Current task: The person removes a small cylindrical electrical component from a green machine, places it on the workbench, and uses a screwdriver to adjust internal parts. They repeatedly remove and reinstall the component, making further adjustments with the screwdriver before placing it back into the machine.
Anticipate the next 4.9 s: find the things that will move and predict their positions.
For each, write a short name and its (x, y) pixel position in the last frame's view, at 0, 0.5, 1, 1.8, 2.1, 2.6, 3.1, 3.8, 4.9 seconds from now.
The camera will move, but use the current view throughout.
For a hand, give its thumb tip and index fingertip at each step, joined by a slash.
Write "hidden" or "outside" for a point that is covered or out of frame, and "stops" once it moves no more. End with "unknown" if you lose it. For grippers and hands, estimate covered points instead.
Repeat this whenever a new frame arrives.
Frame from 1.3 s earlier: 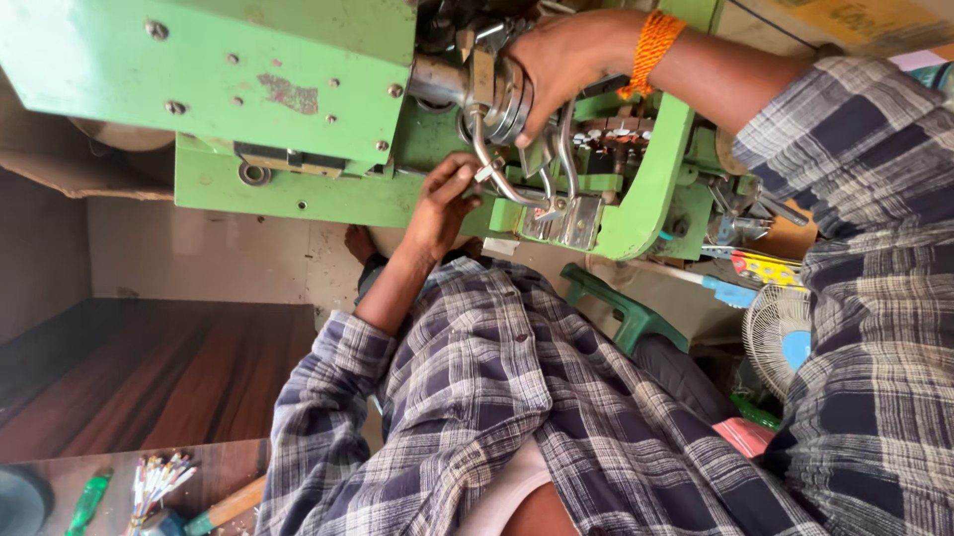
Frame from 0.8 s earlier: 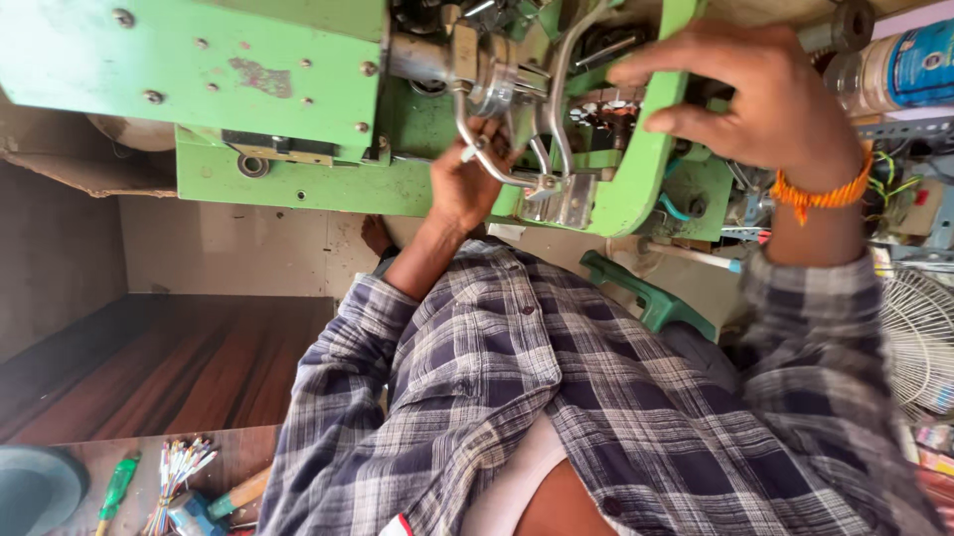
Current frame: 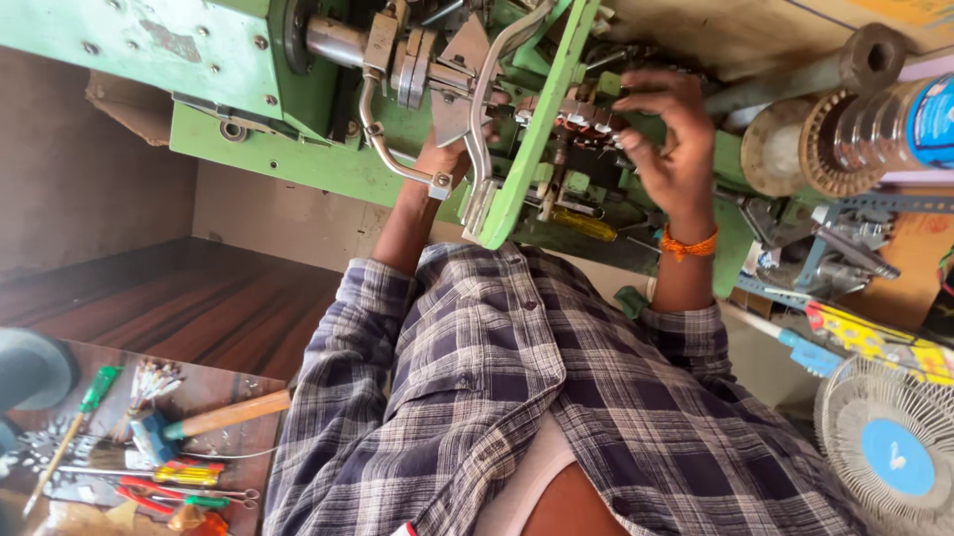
round slotted stator with copper windings: (574, 118) (574, 104) (564, 94) (537, 95) (530, 95) (516, 94) (538, 84) (531, 109) (531, 109)
left hand: (485, 126)/(490, 100) (545, 111)/(552, 74) (560, 109)/(551, 75) (530, 104)/(495, 49) (522, 95)/(486, 40) (500, 99)/(470, 48) (529, 85)/(509, 66) (389, 118)/(404, 103) (396, 139)/(404, 129)
right hand: (623, 128)/(624, 99) (563, 115)/(581, 67) (564, 113)/(581, 68) (541, 112)/(558, 67) (535, 114)/(555, 68) (517, 112)/(538, 68) (585, 96)/(602, 31) (891, 327)/(857, 334) (885, 276)/(902, 279)

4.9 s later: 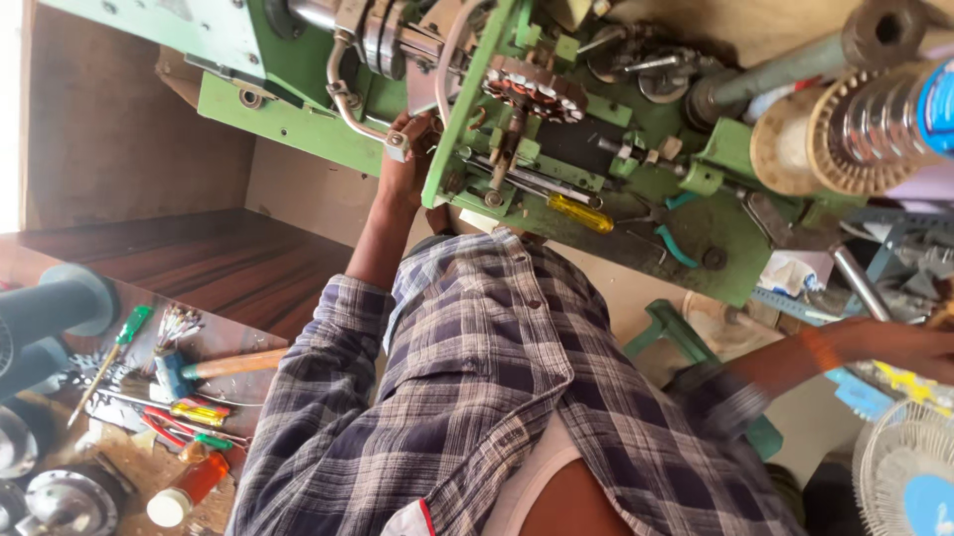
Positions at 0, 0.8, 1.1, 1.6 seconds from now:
left hand: (423, 118)/(431, 109) (460, 114)/(465, 106) (483, 114)/(482, 88) (498, 99)/(489, 95)
right hand: (942, 297)/outside (631, 89)/(637, 74) (907, 225)/(914, 219) outside

